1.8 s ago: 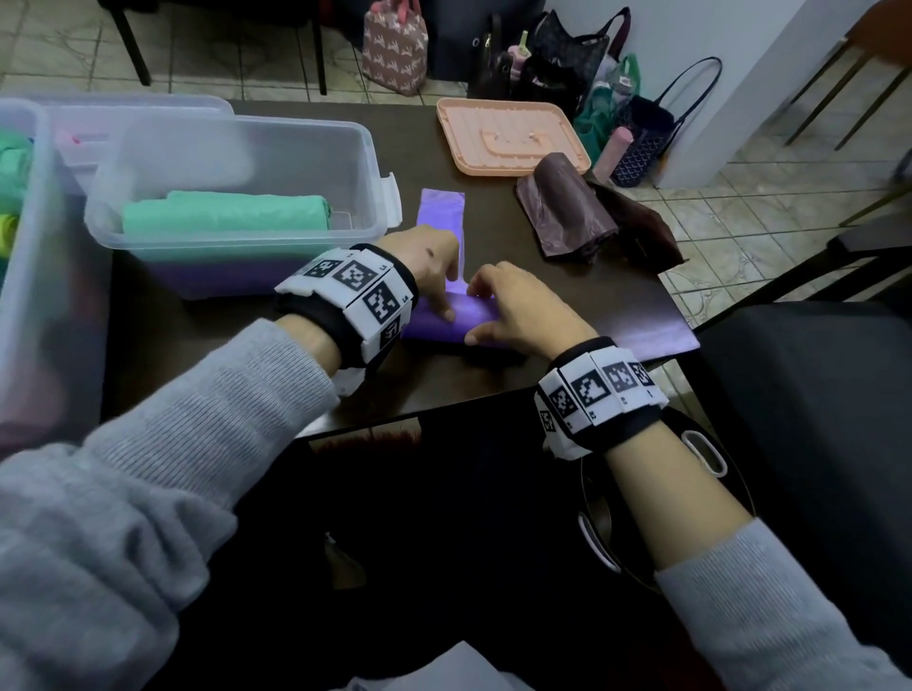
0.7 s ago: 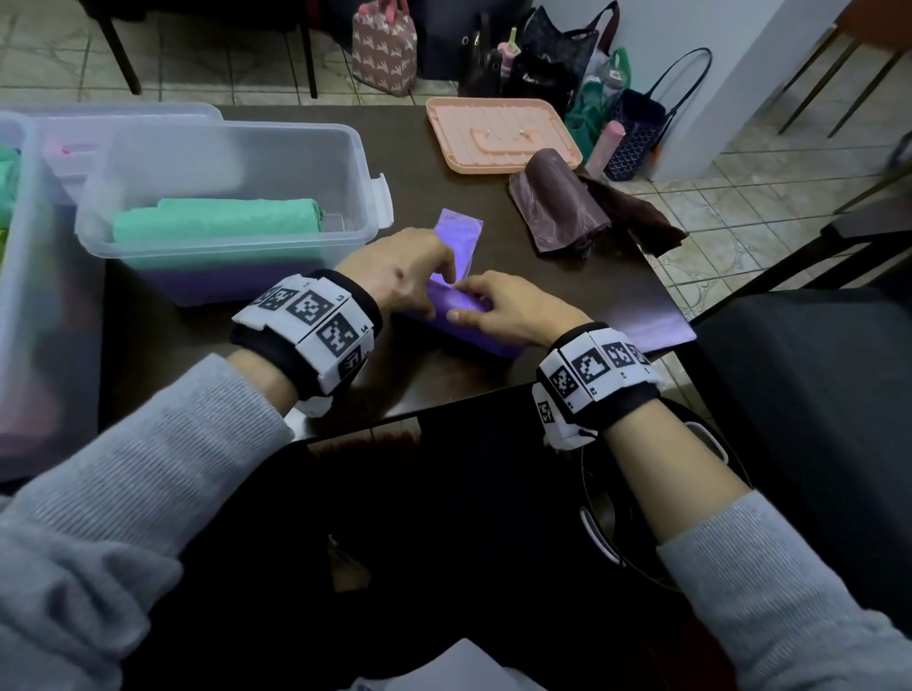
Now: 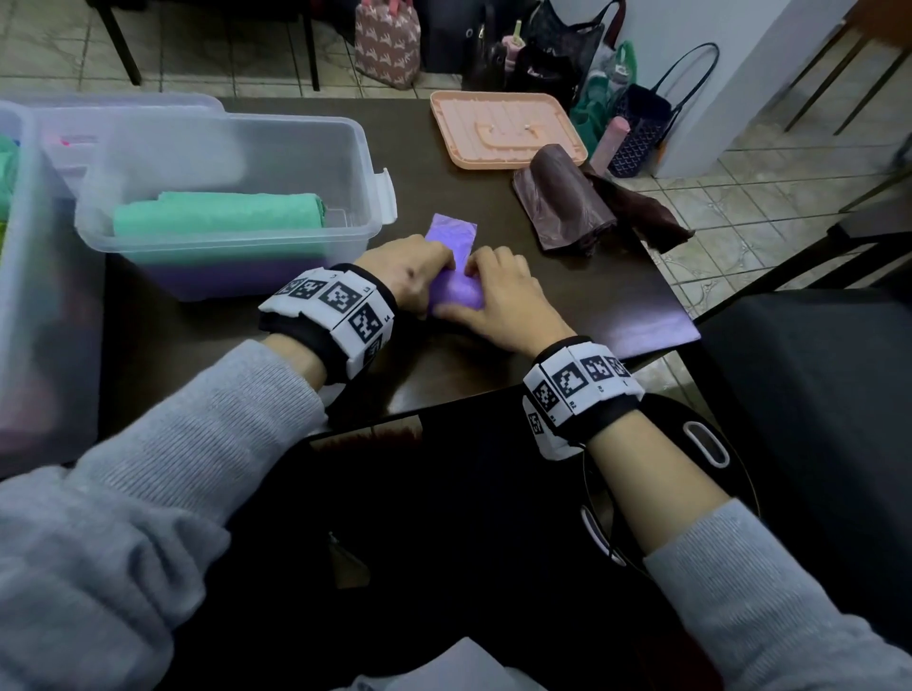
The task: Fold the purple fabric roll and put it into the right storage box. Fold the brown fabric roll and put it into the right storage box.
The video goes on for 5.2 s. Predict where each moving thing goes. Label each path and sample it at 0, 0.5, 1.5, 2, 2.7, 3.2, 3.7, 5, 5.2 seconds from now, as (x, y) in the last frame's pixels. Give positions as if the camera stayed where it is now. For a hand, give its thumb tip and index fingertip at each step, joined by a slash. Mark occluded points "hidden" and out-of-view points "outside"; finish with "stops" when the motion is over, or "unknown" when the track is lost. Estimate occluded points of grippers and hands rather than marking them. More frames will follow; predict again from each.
purple fabric roll: (456, 291) (454, 304) (452, 318) (403, 333) (204, 139) (172, 172) (161, 174) (224, 176) (224, 176)
small clear storage box with white latches: (234, 205) (234, 205) (234, 205) (234, 205) (211, 204) (215, 203) (201, 201) (226, 203) (226, 203)
left hand: (422, 318)/(447, 271) (429, 323)/(439, 281) (428, 298)/(429, 290) (303, 225)/(297, 262) (245, 264)/(245, 244) (244, 275)/(238, 253) (243, 275)/(237, 259) (392, 274)/(388, 254) (460, 307)/(456, 271)
right hand: (442, 310)/(470, 277) (449, 324)/(458, 312) (422, 331)/(447, 320) (374, 346)/(403, 332) (185, 174)/(206, 133) (162, 199)/(180, 149) (169, 152)/(160, 135) (418, 140)/(424, 144) (531, 146)/(529, 154)

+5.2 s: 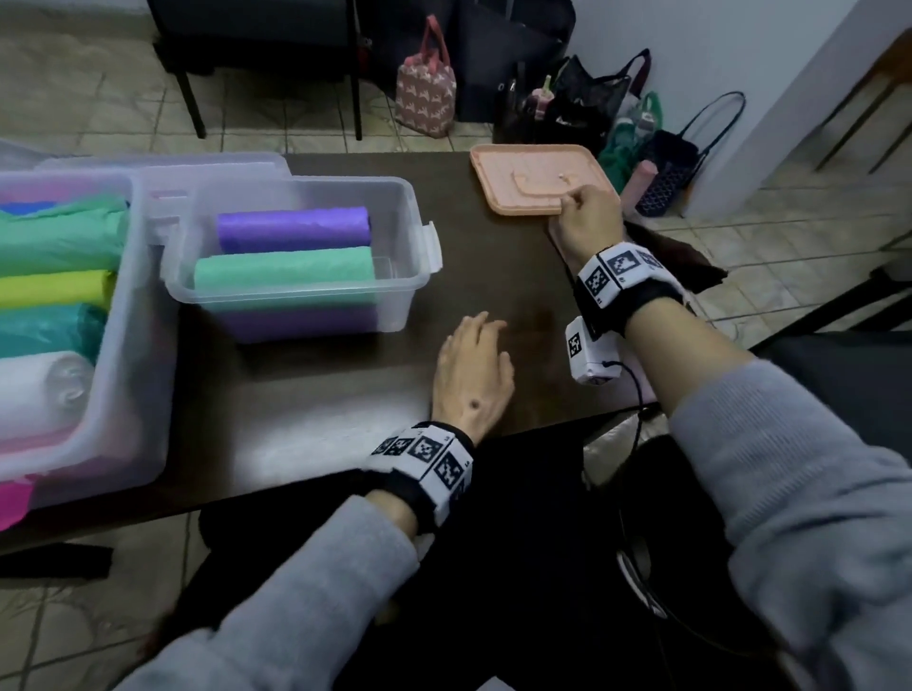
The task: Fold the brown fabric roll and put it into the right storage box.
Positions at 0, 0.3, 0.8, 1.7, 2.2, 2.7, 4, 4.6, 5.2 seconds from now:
brown fabric roll: (667, 254) (598, 237) (569, 254) (515, 348) (532, 332) (533, 338) (505, 367) (508, 356) (514, 357)
left hand: (503, 347)/(498, 312) (508, 354)/(493, 318) (506, 354)/(493, 318) (493, 325)/(462, 293) (529, 231)/(523, 243) (501, 145)/(475, 132) (516, 322)/(491, 264) (484, 336)/(488, 311) (488, 385)/(482, 347)
right hand: (570, 198)/(567, 204) (617, 234)/(640, 214) (550, 275)/(587, 254) (516, 408)/(501, 344) (521, 420)/(495, 359) (524, 420)/(492, 368) (507, 408)/(500, 374) (496, 346)/(500, 354) (503, 385)/(503, 350)

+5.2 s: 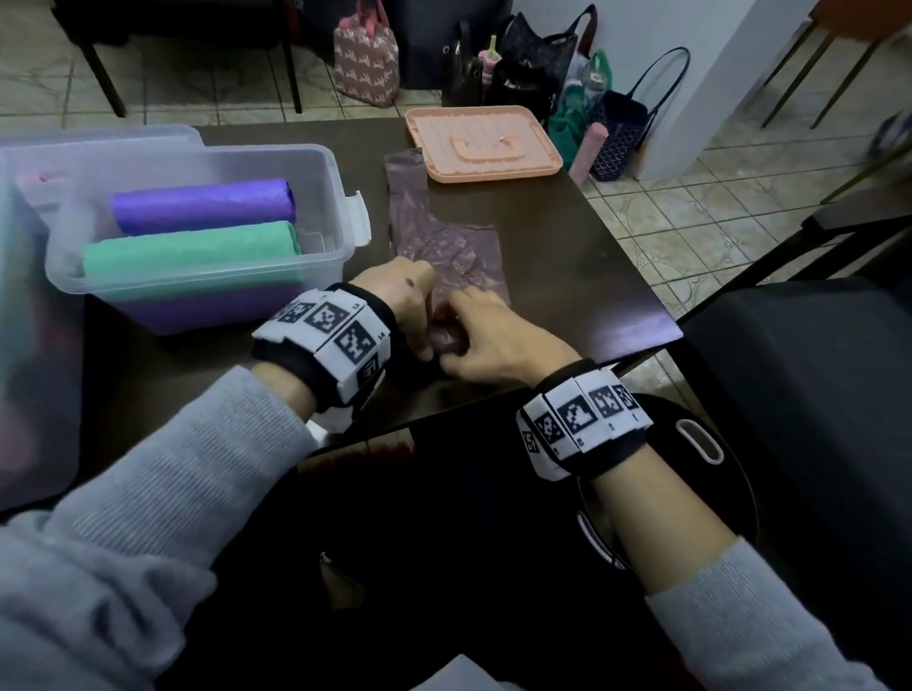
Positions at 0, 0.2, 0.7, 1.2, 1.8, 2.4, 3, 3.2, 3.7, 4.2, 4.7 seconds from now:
left hand: (426, 359)/(420, 320) (426, 353)/(419, 331) (428, 340)/(441, 304) (439, 348)/(443, 323) (438, 313)/(450, 302) (433, 340)/(440, 307) (429, 341)/(437, 303) (428, 337)/(435, 309) (431, 304)/(440, 290) (418, 349)/(428, 291) (422, 324)/(427, 301)
right hand: (443, 358)/(442, 322) (444, 359)/(434, 318) (449, 311)/(444, 300) (452, 381)/(456, 325) (450, 314)/(460, 325) (442, 319)/(458, 301) (450, 317)/(444, 304) (450, 314)/(453, 301) (447, 339)/(450, 293) (451, 343)/(450, 298) (448, 325)/(457, 309)

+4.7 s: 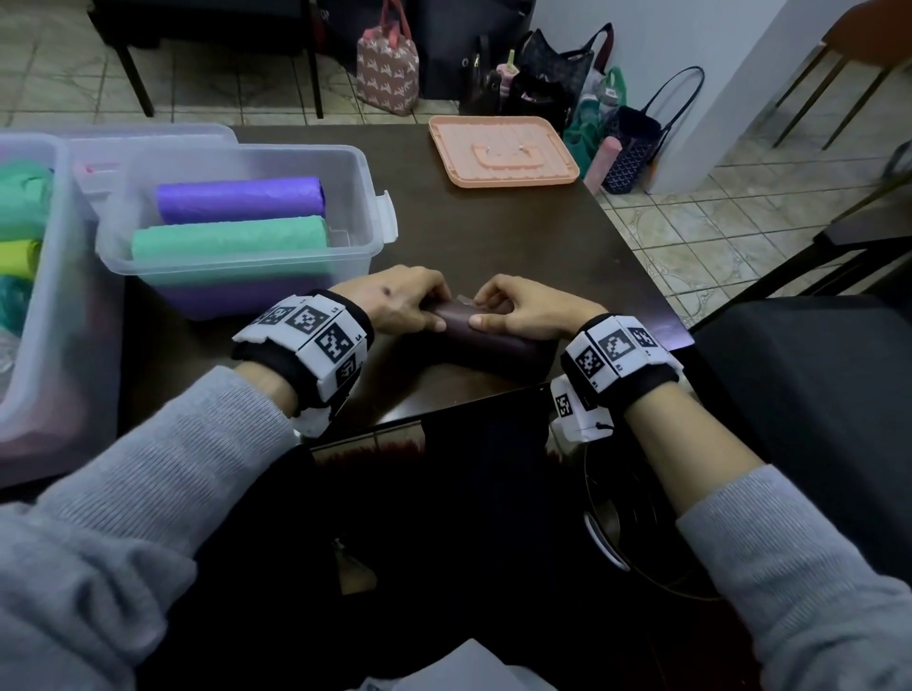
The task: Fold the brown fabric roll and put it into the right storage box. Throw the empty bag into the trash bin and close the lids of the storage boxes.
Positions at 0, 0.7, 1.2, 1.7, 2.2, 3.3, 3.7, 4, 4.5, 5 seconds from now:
brown fabric roll: (467, 329) (434, 327) (274, 173) (225, 202) (221, 204) (250, 213) stops
small clear storage box with white latches: (245, 231) (245, 231) (246, 247) (250, 219) (258, 218) (272, 231) stops
left hand: (442, 320)/(447, 298) (389, 306)/(375, 315) (159, 240)/(147, 247) (164, 277)/(134, 263) (163, 269)/(135, 262) outside outside outside outside outside
right hand: (468, 322)/(475, 307) (427, 335)/(429, 324) (241, 182)/(248, 151) (184, 225)/(191, 187) (207, 207)/(185, 178) outside outside outside outside outside

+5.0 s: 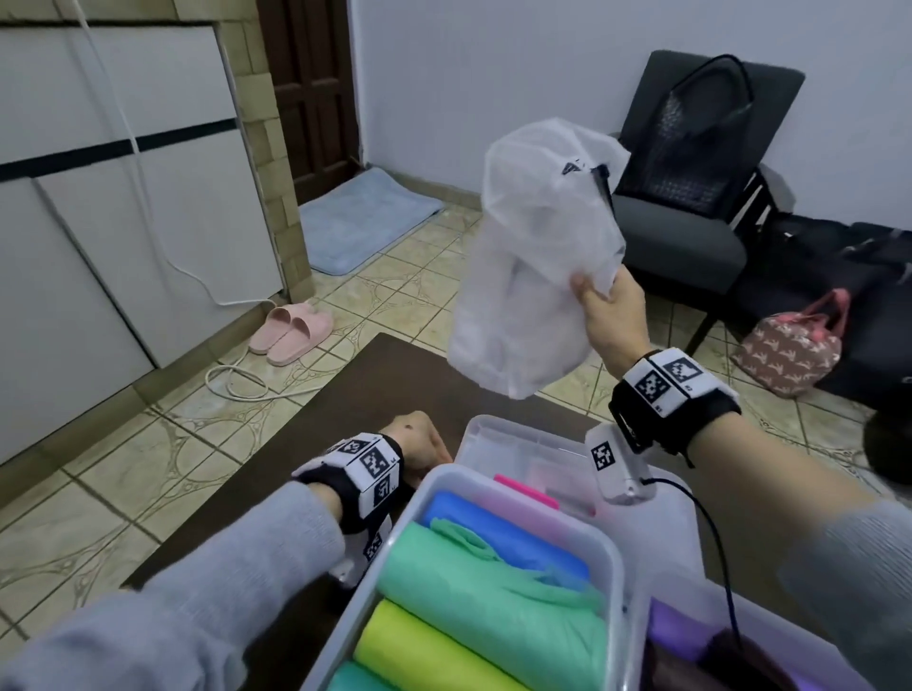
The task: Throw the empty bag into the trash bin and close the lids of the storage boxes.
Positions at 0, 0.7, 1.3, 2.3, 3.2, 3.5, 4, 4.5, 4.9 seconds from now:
clear lid with pink handle: (570, 487) (570, 487) (570, 487) (570, 487) (570, 487) (570, 487) (570, 487) (584, 477) (595, 437)
left hand: (458, 470)/(449, 473) outside unknown
right hand: (578, 268)/(585, 263) outside unknown

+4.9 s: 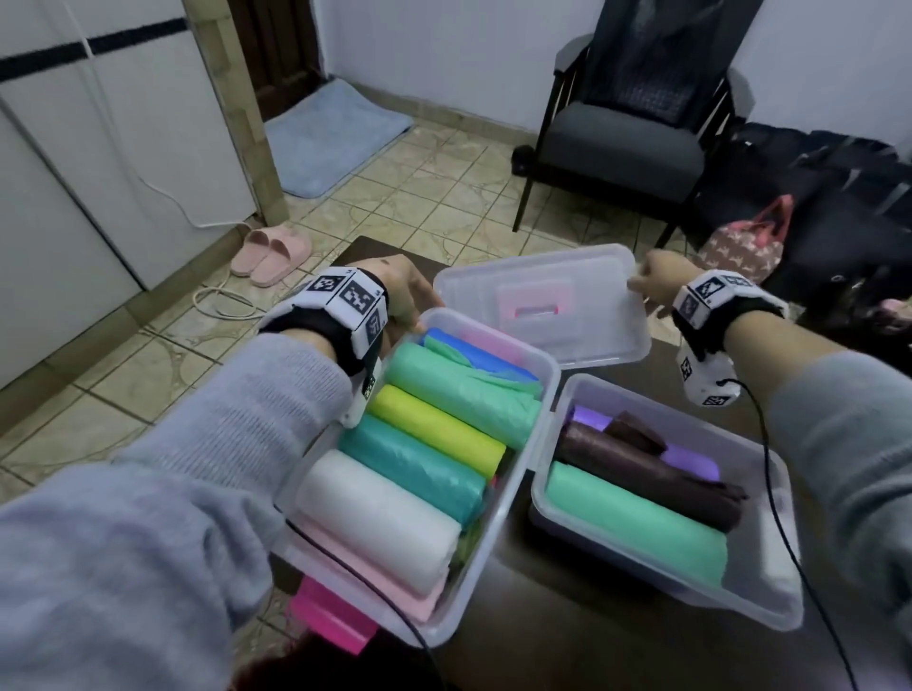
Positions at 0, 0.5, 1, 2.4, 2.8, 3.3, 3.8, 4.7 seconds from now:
purple fabric roll: (656, 446) (656, 446) (656, 446) (656, 446) (709, 468) (848, 519) outside outside
brown fabric roll: (650, 474) (650, 474) (650, 474) (650, 474) (727, 519) (892, 591) outside outside
small clear storage box with white latches: (664, 502) (664, 502) (664, 502) (664, 502) (693, 523) (872, 592) outside outside
clear lid with pink handle: (542, 303) (593, 237) (432, 427) (389, 398) (387, 393) (433, 383) (559, 377) (578, 377)
large clear storage box with pink latches: (416, 467) (416, 467) (416, 467) (393, 459) (390, 452) (437, 439) (556, 430) (579, 435)
left hand: (413, 334)/(437, 318) (420, 216)/(428, 181) (323, 439)/(311, 464) (256, 412)/(235, 424) (248, 441)/(221, 422) (324, 397)/(278, 381) (472, 346)/(446, 327) (640, 372)/(623, 319)
right hand: (633, 281)/(642, 294) (645, 152)/(631, 178) (344, 583)/(351, 558) (562, 394)/(568, 373) (614, 438)/(621, 401) (758, 472)/(760, 439) (800, 491)/(804, 456) (703, 419)/(719, 446)

